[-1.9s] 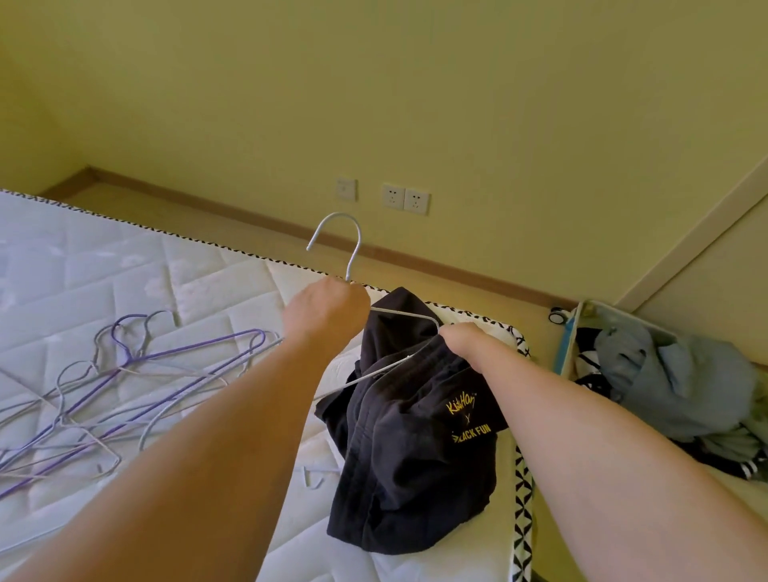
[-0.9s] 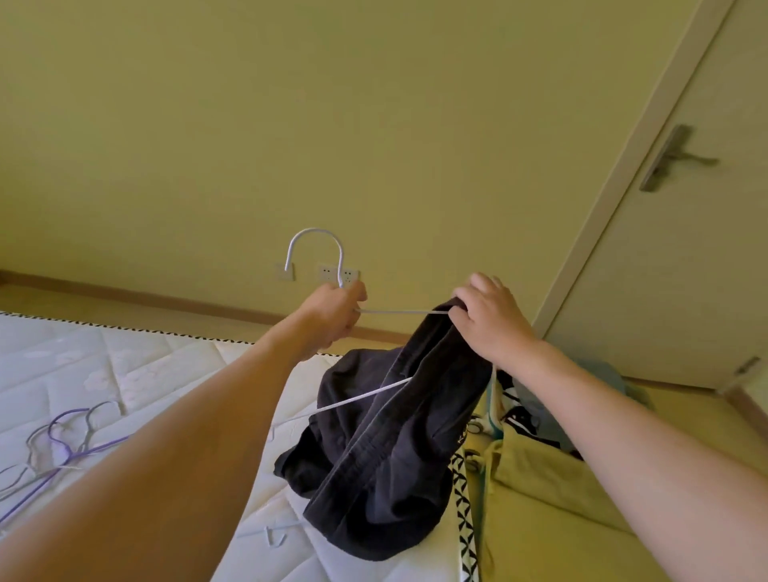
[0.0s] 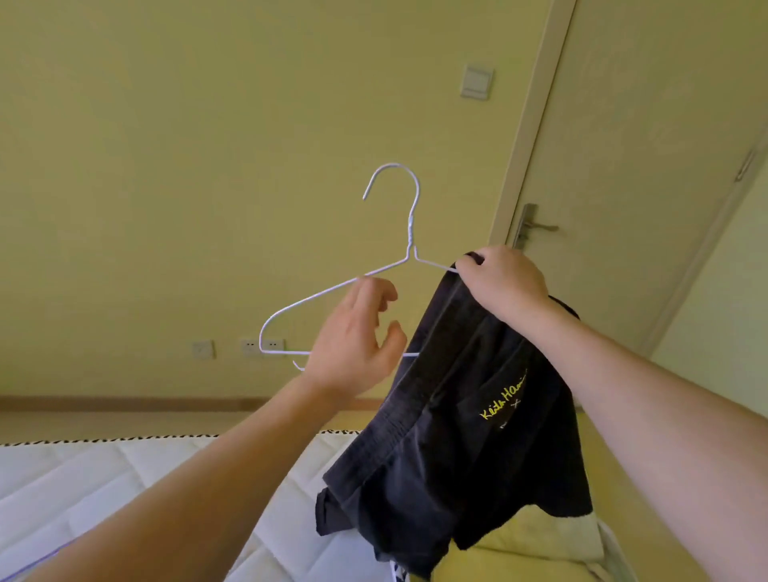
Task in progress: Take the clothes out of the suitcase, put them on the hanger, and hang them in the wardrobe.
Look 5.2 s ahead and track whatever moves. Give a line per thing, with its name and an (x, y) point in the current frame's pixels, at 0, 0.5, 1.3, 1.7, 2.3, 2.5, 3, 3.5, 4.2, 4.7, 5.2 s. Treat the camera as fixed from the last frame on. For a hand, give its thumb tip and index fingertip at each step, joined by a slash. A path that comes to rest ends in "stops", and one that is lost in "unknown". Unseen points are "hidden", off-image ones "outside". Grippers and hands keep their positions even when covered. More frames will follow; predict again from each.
black shorts with yellow lettering: (462, 426) (572, 414) (564, 432) (570, 394) (745, 387) outside hidden hidden hidden hidden hidden
white wire hanger: (409, 262) (550, 177) (609, 229) (601, 205) outside hidden hidden hidden hidden hidden hidden
left hand: (392, 322)/(391, 296) (535, 330)/(506, 291) (415, 332)/(398, 322) (427, 210)/(417, 199) outside unknown
right hand: (470, 258)/(481, 284) (617, 204)/(623, 234) (696, 240)/(704, 272) (696, 210)/(698, 246) outside unknown

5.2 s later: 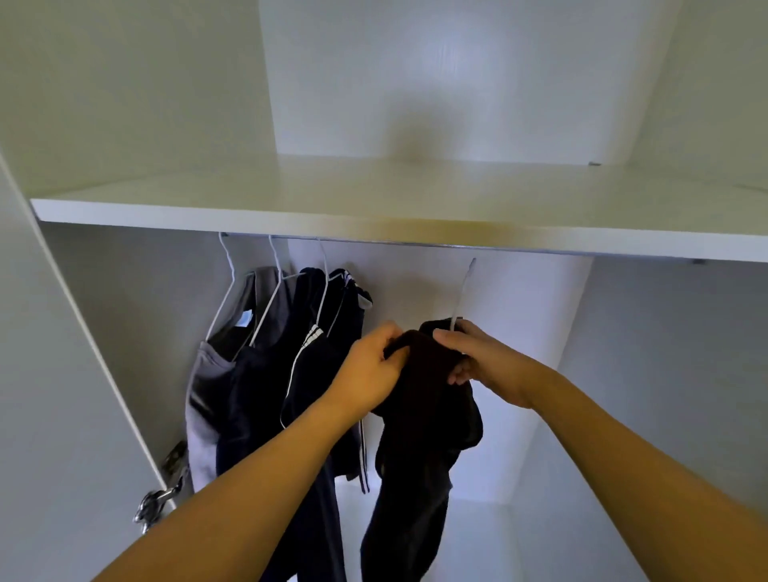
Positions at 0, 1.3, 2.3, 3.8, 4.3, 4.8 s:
black shorts with yellow lettering: (420, 438) (402, 433) (398, 425) (367, 391) (370, 394) (367, 405)
white wire hanger: (454, 326) (444, 317) (415, 284) (376, 278) (382, 280) (384, 283)
left hand: (409, 345)/(404, 351) (395, 330)/(387, 331) (382, 348)/(376, 363) (351, 312)/(349, 328) (350, 326)/(343, 341) (349, 341)/(342, 342)
right hand: (432, 333)/(432, 337) (428, 324)/(423, 327) (386, 293)/(386, 305) (381, 280)/(378, 289) (389, 283)/(377, 278) (397, 289)/(388, 275)

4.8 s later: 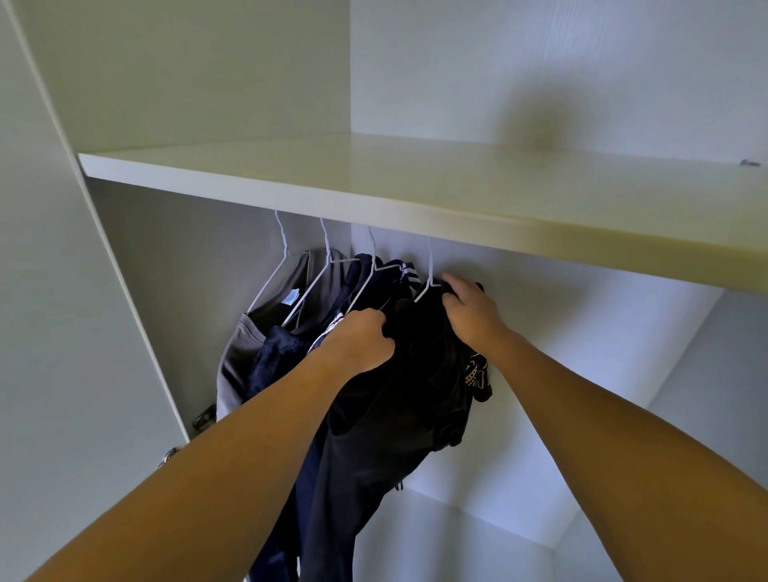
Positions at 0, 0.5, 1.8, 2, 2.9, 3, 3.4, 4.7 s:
black shorts with yellow lettering: (394, 414) (390, 431) (381, 422) (379, 414) (404, 431) (390, 431) (379, 450) (431, 510)
white wire hanger: (430, 284) (428, 290) (429, 282) (431, 277) (433, 279) (432, 282) (429, 285) (593, 338)
left hand: (385, 340)/(378, 340) (388, 354)/(378, 345) (367, 296)/(373, 313) (389, 254)/(403, 261) (418, 347)/(412, 315) (413, 342)/(402, 309) (401, 333)/(402, 304) (443, 356)/(457, 357)
right hand: (449, 292)/(443, 274) (448, 320)/(454, 292) (420, 312)/(415, 317) (427, 304)/(417, 315) (439, 298)/(444, 295) (428, 300)/(439, 288) (448, 324)/(469, 319) (574, 316)/(563, 318)

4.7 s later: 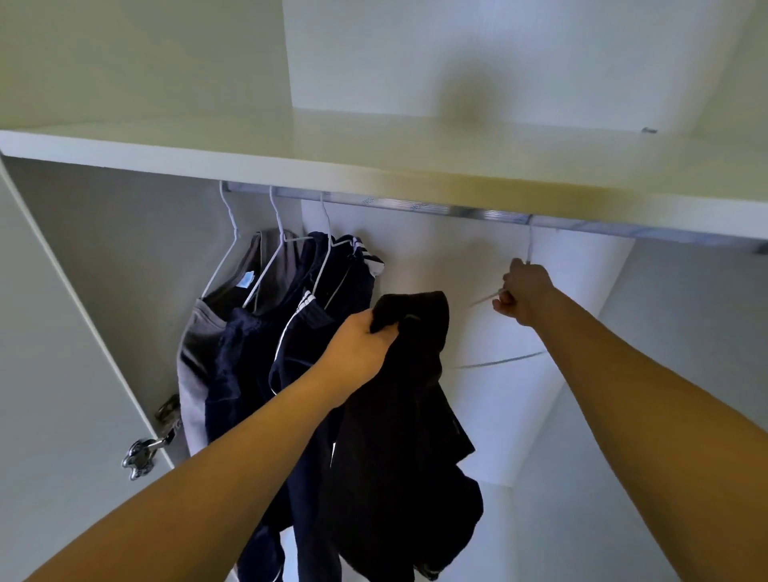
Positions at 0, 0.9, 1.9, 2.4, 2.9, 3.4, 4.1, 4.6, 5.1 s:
black shorts with yellow lettering: (398, 450) (384, 488) (516, 499) (531, 507) (543, 523) (565, 498) (517, 438) (499, 415) (479, 429)
white wire hanger: (526, 288) (492, 309) (518, 305) (520, 315) (549, 354) (535, 358) (533, 278) (556, 289) (515, 282)
left hand: (399, 315)/(411, 315) (428, 362)/(417, 366) (447, 428)/(439, 448) (444, 444)/(430, 471) (380, 387)/(384, 383) (388, 332)/(391, 335) (465, 259)/(459, 266) (492, 295)/(486, 276) (484, 382)/(480, 323)
right hand: (510, 272)/(502, 274) (440, 309)/(465, 299) (513, 279)/(486, 310) (520, 285)/(479, 311) (541, 326)/(510, 357) (523, 332)/(500, 369) (529, 255)/(491, 288) (557, 266)/(523, 269) (514, 259)/(480, 274)

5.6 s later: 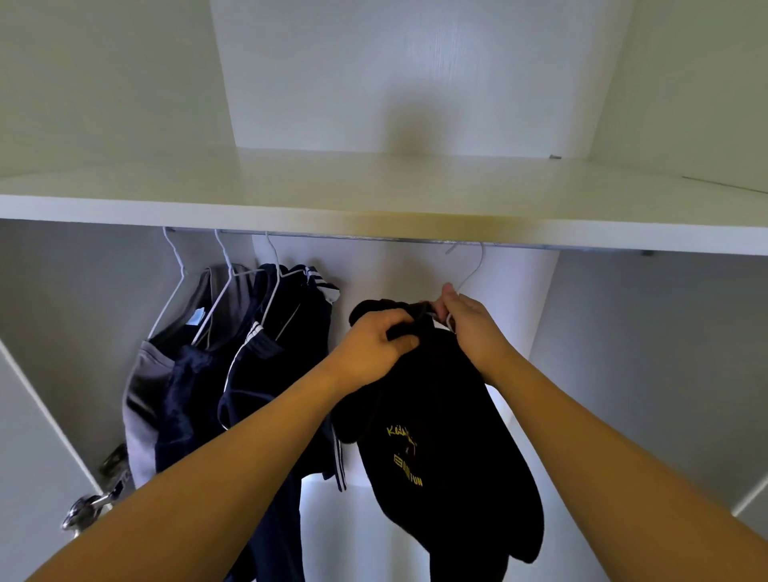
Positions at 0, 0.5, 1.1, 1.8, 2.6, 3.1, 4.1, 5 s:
black shorts with yellow lettering: (444, 432) (404, 421) (415, 413) (437, 460) (423, 399) (392, 410) (354, 433) (350, 387)
white wire hanger: (449, 306) (437, 291) (427, 283) (476, 350) (469, 305) (452, 286) (442, 316) (438, 297)
left hand: (417, 338)/(425, 333) (400, 334)/(380, 304) (362, 319)/(346, 274) (387, 297)/(385, 308) (431, 344)/(438, 348) (396, 373)/(389, 334) (348, 367)/(340, 379) (333, 244)/(348, 261)
right hand: (446, 283)/(441, 321) (444, 259)/(423, 289) (433, 255)/(408, 271) (461, 342)/(451, 348) (464, 285)/(435, 296) (445, 276)/(426, 289) (425, 312)/(419, 319) (428, 294)/(425, 319)

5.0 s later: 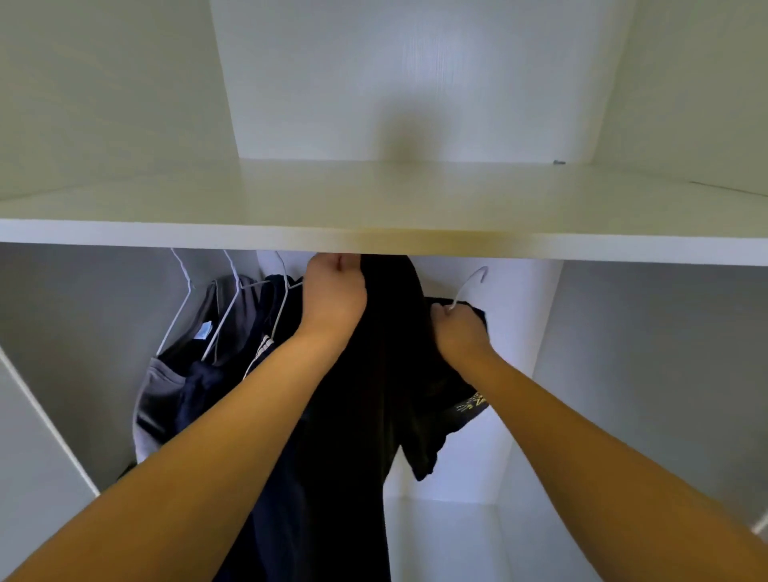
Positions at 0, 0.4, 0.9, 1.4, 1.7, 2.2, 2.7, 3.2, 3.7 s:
black shorts with yellow lettering: (366, 402) (368, 436) (335, 426) (326, 416) (335, 407) (334, 409) (320, 402) stops
white wire hanger: (452, 308) (436, 310) (340, 273) (332, 262) (335, 274) (328, 282) stops
left hand: (347, 257)/(362, 274) (403, 399)/(396, 321) (324, 353)/(340, 322) (314, 323)/(326, 301) (324, 319)/(334, 300) (319, 323)/(327, 303) (323, 319)/(323, 307) (340, 333)/(314, 312) (311, 307)/(295, 299)
right hand: (441, 305)/(440, 330) (416, 314)/(408, 328) (334, 275)/(346, 299) (325, 263)/(334, 277) (349, 273)/(350, 289) (356, 286)/(349, 287) (348, 292)/(346, 299) (371, 281)/(358, 290) (369, 291)/(360, 295)

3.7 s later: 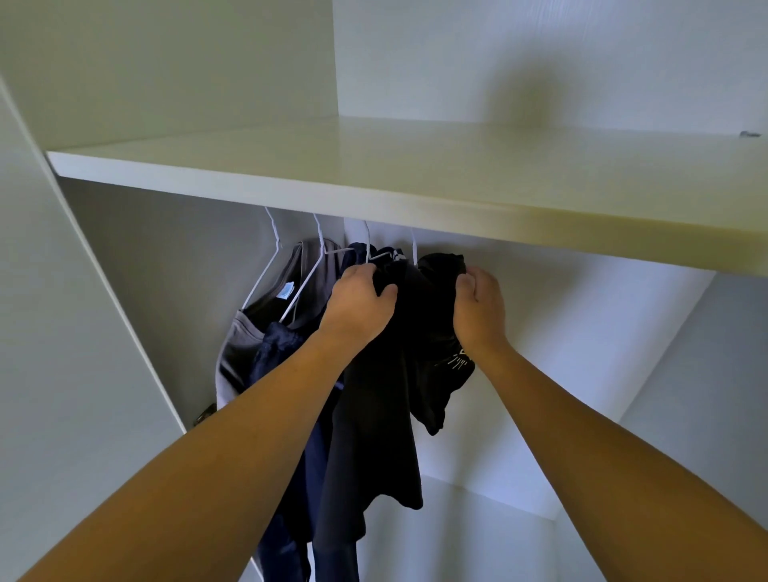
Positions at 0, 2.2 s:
left hand: (393, 285)/(377, 273) outside
right hand: (460, 276)/(448, 278) outside

